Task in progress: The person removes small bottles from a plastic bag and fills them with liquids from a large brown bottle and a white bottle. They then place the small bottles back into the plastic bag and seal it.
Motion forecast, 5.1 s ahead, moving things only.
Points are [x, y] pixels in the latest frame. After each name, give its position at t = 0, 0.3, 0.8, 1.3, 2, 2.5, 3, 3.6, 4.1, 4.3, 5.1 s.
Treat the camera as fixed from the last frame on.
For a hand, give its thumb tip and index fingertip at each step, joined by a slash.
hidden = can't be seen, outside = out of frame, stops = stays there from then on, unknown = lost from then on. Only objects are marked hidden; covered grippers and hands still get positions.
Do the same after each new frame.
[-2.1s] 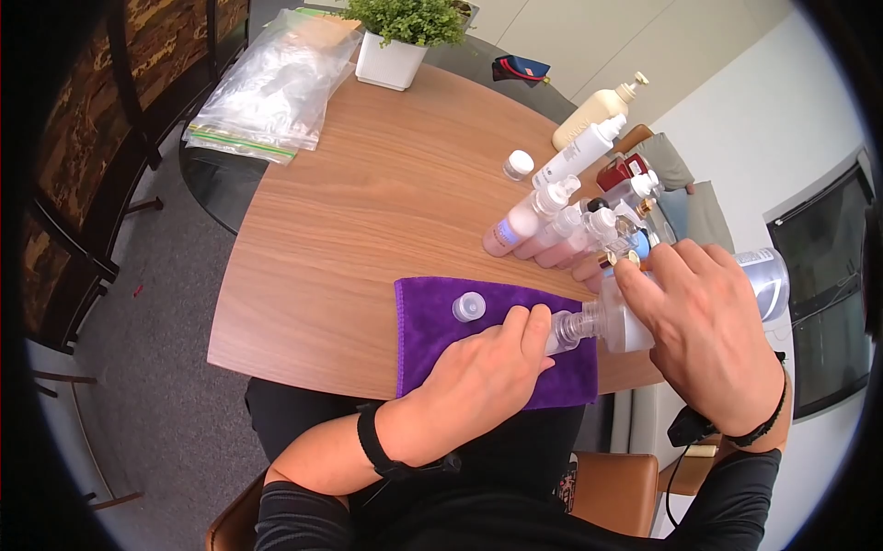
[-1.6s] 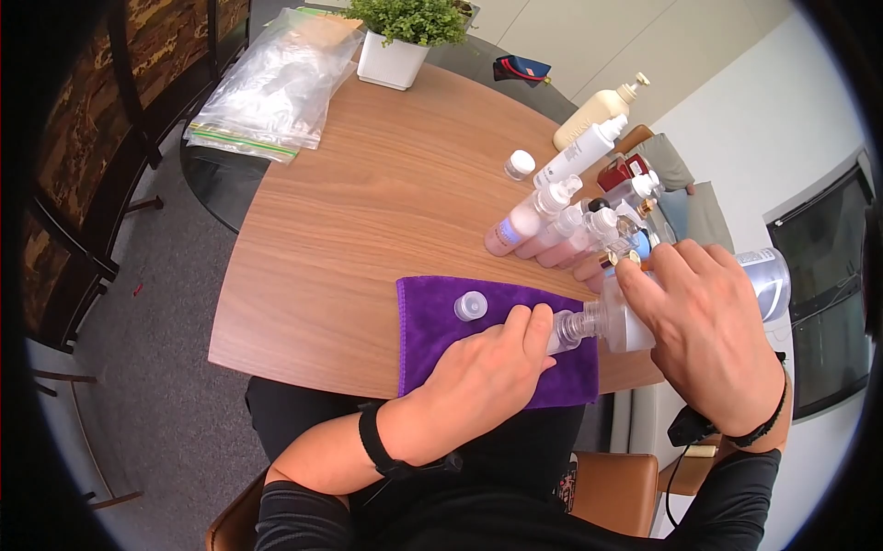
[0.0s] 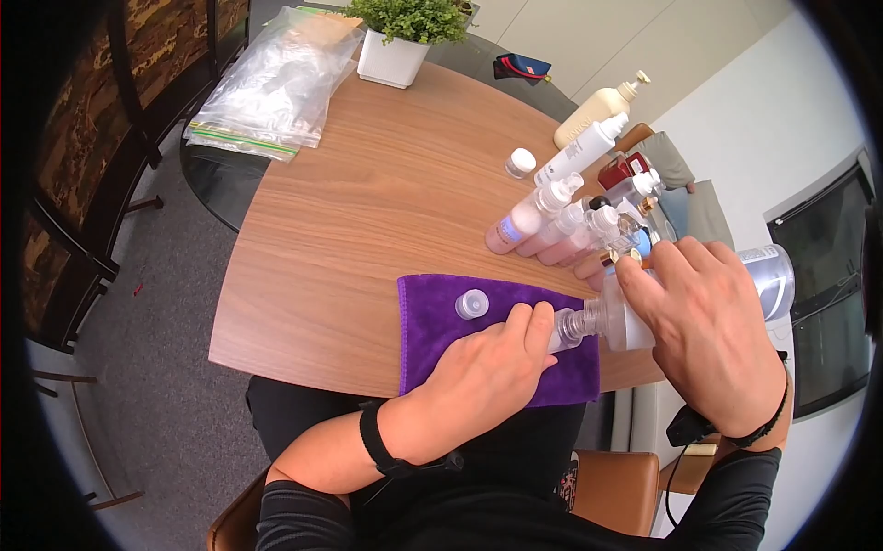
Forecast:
large clear bottle with white and blue label: [693, 298] [693, 296] [693, 295] [691, 300] [657, 324] [683, 327] [650, 319] [665, 315] stops
small clear travel bottle: [552, 335] [552, 335] [552, 335] [553, 334] [541, 340] [503, 342] [506, 341] [516, 342] [538, 351] [539, 354] [550, 360]
small translucent bottle cap: [472, 303] [472, 303] [472, 303] [472, 303] [472, 303] [472, 303] [472, 303] [472, 303] [472, 303] [480, 308] [577, 350]
left hand: [548, 364]/[540, 308] [547, 364]/[541, 308] [548, 363]/[541, 307] [547, 363]/[540, 310] [543, 366]/[545, 310] [521, 359]/[536, 307] [534, 359]/[538, 320] [538, 366]/[543, 320] [490, 331]/[504, 287] [485, 326]/[498, 291] [580, 380]/[586, 335]
right hand: [653, 304]/[644, 280] [652, 304]/[645, 278] [652, 304]/[644, 278] [651, 305]/[643, 278] [642, 344]/[638, 284] [668, 329]/[695, 296] [616, 335]/[645, 301] [604, 393]/[633, 331] [545, 370]/[556, 324] [545, 373]/[563, 325] [546, 380]/[566, 336]

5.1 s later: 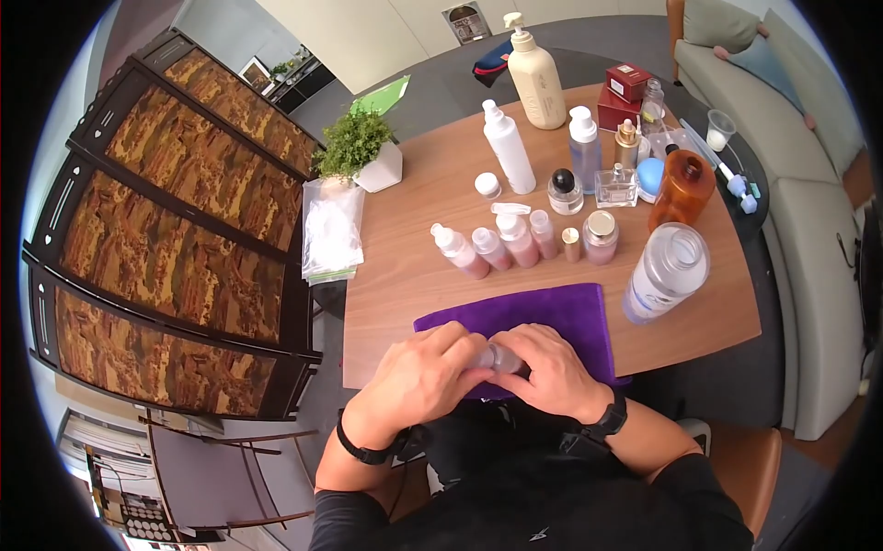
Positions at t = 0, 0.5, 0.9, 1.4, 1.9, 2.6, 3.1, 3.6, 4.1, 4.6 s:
large clear bottle with white and blue label: [665, 274] [665, 274] [665, 274] [665, 274] [665, 274] [677, 270] [733, 204] stops
small clear travel bottle: [502, 360] [501, 362] [501, 361] [427, 269] stops
small translucent bottle cap: [483, 355] [483, 361] [482, 358] [412, 261] [414, 253] stops
plain clear zip bag: [333, 227] [333, 227] [333, 227] [333, 227] [333, 227] [333, 227] [333, 227] [333, 227] [334, 224] [269, 312]
left hand: [489, 379]/[478, 344] [484, 391]/[490, 333] [483, 377]/[485, 350] [413, 269]/[403, 248] [413, 278]/[391, 247] [466, 358]/[457, 346] [469, 356]/[459, 346] [427, 339]/[407, 323] [338, 259]/[335, 252] [237, 351]/[231, 361]
right hand: [494, 376]/[494, 341] [494, 378]/[495, 343] [491, 382]/[490, 340] [493, 373]/[497, 331] [493, 371]/[495, 338] [646, 294]/[690, 251] [716, 220]/[737, 191] [678, 296]/[705, 254] [583, 343]/[584, 305] [580, 345]/[579, 316]

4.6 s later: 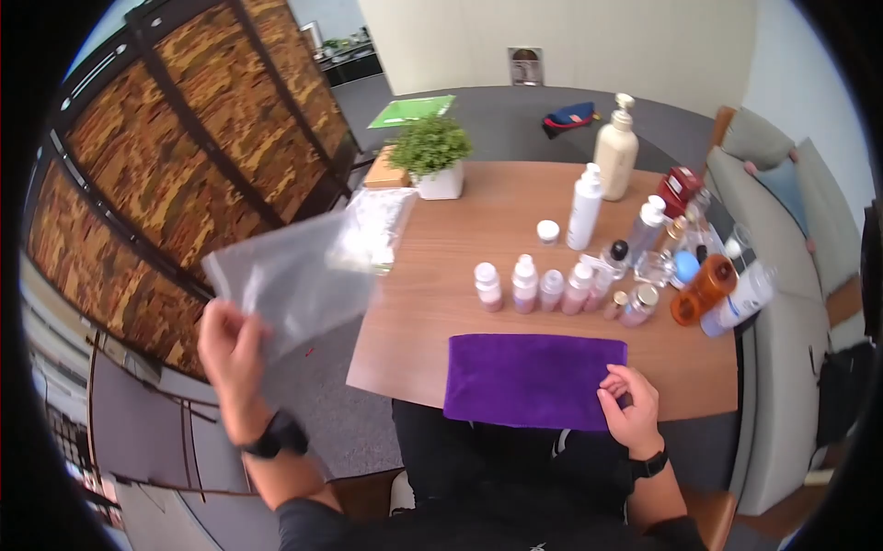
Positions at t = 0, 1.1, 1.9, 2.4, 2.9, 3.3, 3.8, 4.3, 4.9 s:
small clear travel bottle: [488, 287] [488, 290] [573, 417] [601, 433] [585, 448] [603, 444] [590, 445] [580, 451] [596, 461]
small translucent bottle cap: [486, 273] [486, 274] [562, 359] [610, 415] [611, 422] [612, 428] [595, 431] [584, 438] [604, 445]
small pink spray bottle: [524, 284] [524, 284] [524, 284] [524, 284] [524, 284] [525, 285] [499, 331] [559, 443] [571, 473]
plain clear zip bag: [294, 282] [559, 431] [556, 443] [578, 430] [553, 424] [552, 413] [535, 419] [536, 440] [543, 430]
left hand: [253, 315]/[243, 324] [488, 289]/[478, 256] [568, 434]/[595, 398] [544, 455]/[550, 425] [520, 437]/[540, 378] [521, 287]/[515, 248] [446, 313]/[445, 286] [542, 425]/[554, 409] [536, 306]/[538, 270]
right hand: [602, 391]/[610, 366] [581, 453]/[584, 380] [569, 472]/[560, 406] [599, 449]/[583, 389] [571, 487]/[547, 433] [590, 470]/[569, 420] [580, 474]/[553, 424] [572, 486]/[538, 443] [604, 484]/[543, 437]

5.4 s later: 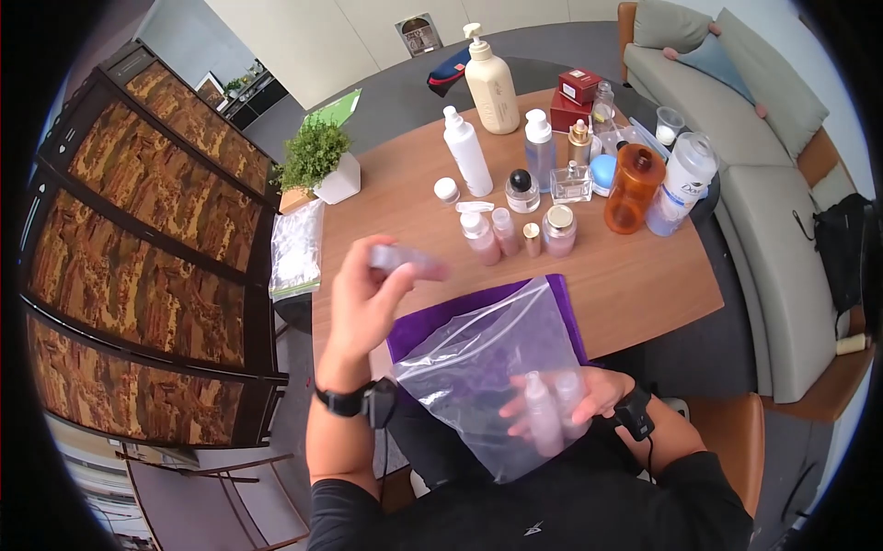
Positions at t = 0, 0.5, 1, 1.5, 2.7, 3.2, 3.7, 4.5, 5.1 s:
small clear travel bottle: [571, 401] [555, 406] [556, 406] [559, 409] [622, 398] [606, 399] [605, 398] [595, 399] [584, 407]
small translucent bottle cap: [567, 382] [550, 390] [551, 389] [547, 389] [622, 384] [602, 384] [601, 381] [589, 383] [579, 391]
small pink spray bottle: [542, 415] [532, 425] [531, 426] [528, 429] [592, 408] [577, 410] [574, 409] [563, 409] [555, 418]
small pink bottle with clear cap: [407, 262] [466, 396] [498, 429] [506, 450] [563, 423] [550, 424] [548, 424] [539, 427] [532, 433]
small pink bottle with long-nozzle pump: [480, 236] [480, 236] [480, 236] [480, 236] [480, 236] [474, 240] [471, 241] [459, 349] [491, 430]
plain clear zip bag: [497, 379] [501, 400] [500, 401] [498, 393] [567, 380] [544, 379] [541, 377] [530, 381] [524, 395]
left hand: [412, 273]/[398, 245] [447, 400]/[463, 369] [463, 400]/[476, 365] [460, 427]/[447, 411] [491, 247]/[477, 224] [457, 234]/[443, 212] [459, 227]/[447, 214] [388, 313]/[389, 287] [452, 415]/[477, 403]
right hand: [579, 423]/[506, 384] [561, 432]/[491, 397] [562, 429]/[496, 395] [579, 404]/[512, 408] [621, 391]/[578, 394] [600, 381]/[560, 384] [587, 389]/[552, 392] [529, 374]/[506, 385] [569, 375]/[540, 387]

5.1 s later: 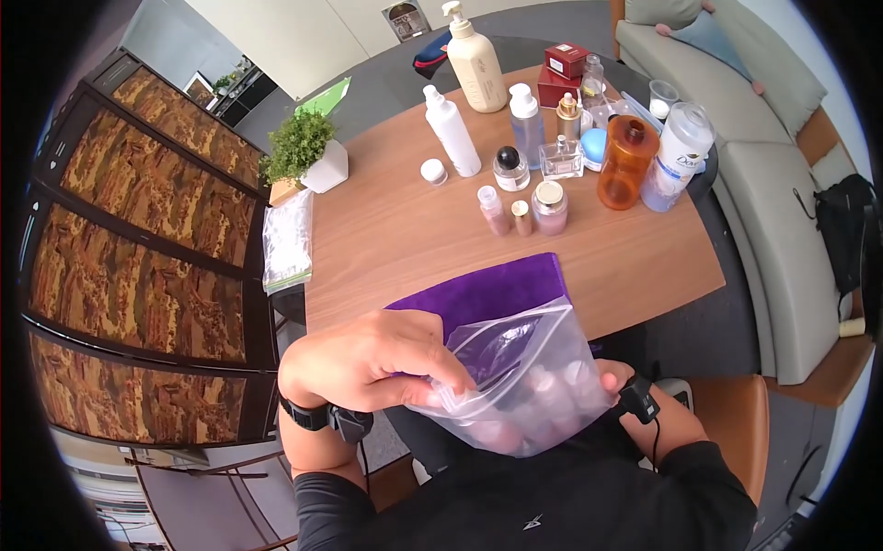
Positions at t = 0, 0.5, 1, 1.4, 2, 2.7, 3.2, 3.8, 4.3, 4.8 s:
small clear travel bottle: [584, 390] [591, 381] [582, 358] [545, 314] [528, 303] [528, 306] stops
small translucent bottle cap: [578, 373] [590, 366] [581, 348] [563, 330] [524, 295] hidden hidden [524, 303] stops
small pink spray bottle: [555, 402] [559, 391] [543, 366] [514, 317] [495, 310] [492, 315] stops
small pink bottle with clear cap: [531, 417] [533, 412] [504, 382] [485, 341] [465, 325] hidden hidden [461, 328] stops
small pink bottle with long-nozzle pump: [481, 419] [497, 418] [458, 395] [440, 356] [422, 340] hidden hidden [425, 340] stops
plain clear zip bag: [521, 379] [522, 381] [508, 346] [485, 306] [456, 303] [511, 311] [485, 319] [466, 319] [465, 322] [455, 319]
left hand: [438, 404]/[464, 391] [454, 442]/[483, 392] [431, 421]/[410, 391] [393, 350]/[384, 339] [386, 329]/[355, 280] [491, 292]/[475, 287] [448, 305]/[434, 303] [392, 324]/[372, 322] [376, 332]/[361, 327] [358, 354]/[337, 304]
right hand: [567, 357]/[538, 370] [605, 370]/[532, 376] [609, 373]/[512, 347] [585, 365]/[514, 289] [522, 271]/[512, 246] [524, 279]/[519, 266] [516, 282]/[524, 277] [534, 279]/[541, 274] [541, 271]/[542, 266] [535, 274]/[522, 248]

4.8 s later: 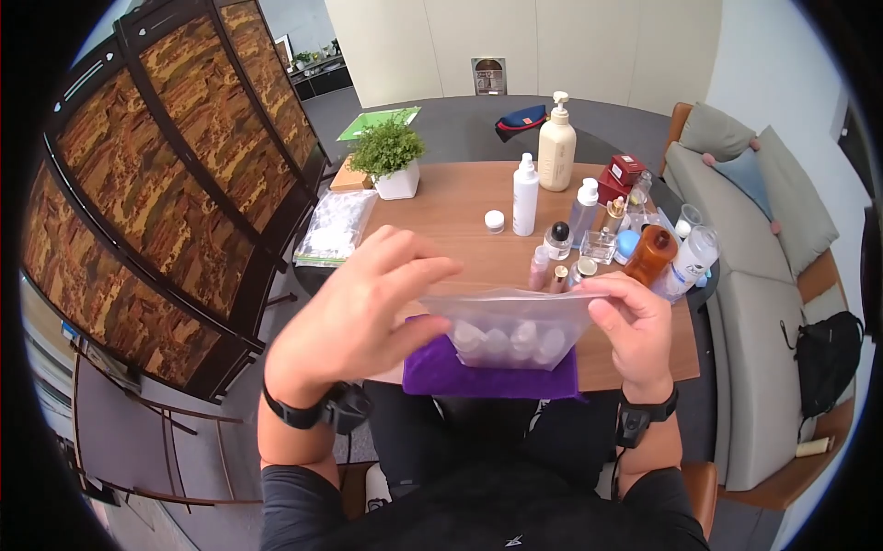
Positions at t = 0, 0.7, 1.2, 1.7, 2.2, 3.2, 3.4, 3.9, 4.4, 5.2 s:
small clear travel bottle: [549, 346] [482, 254] [437, 195] stops
small translucent bottle cap: [553, 337] [481, 236] [435, 180] stops
small pink spray bottle: [523, 342] [453, 252] [417, 195] stops
small pink bottle with clear cap: [497, 346] [426, 264] [401, 203] stops
small pink bottle with long-nozzle pump: [469, 342] [402, 259] [382, 205] stops
plain clear zip bag: [510, 328] [441, 221] [408, 177] stops
printed zip bag with green and yellow seal: [334, 227] [334, 227] [334, 227] [334, 227] [336, 228] [503, 360] [529, 389] [530, 373] [544, 352] [556, 374]
left hand: [448, 323]/[459, 275] [403, 175]/[400, 165] [383, 143]/[380, 140] [354, 141]/[349, 120] [332, 272]/[331, 256] [482, 404]/[452, 388] [536, 407]/[508, 395] [499, 351]/[480, 337] [513, 393]/[510, 369] [539, 364]/[539, 364]
right hand: [585, 306]/[580, 288] [606, 364]/[610, 365] [610, 366]/[615, 365] [608, 367]/[613, 366] [611, 355]/[616, 358] [530, 412]/[555, 395] [523, 413]/[535, 405] [545, 395]/[561, 418] [533, 379]/[533, 382] [592, 390]/[581, 355]

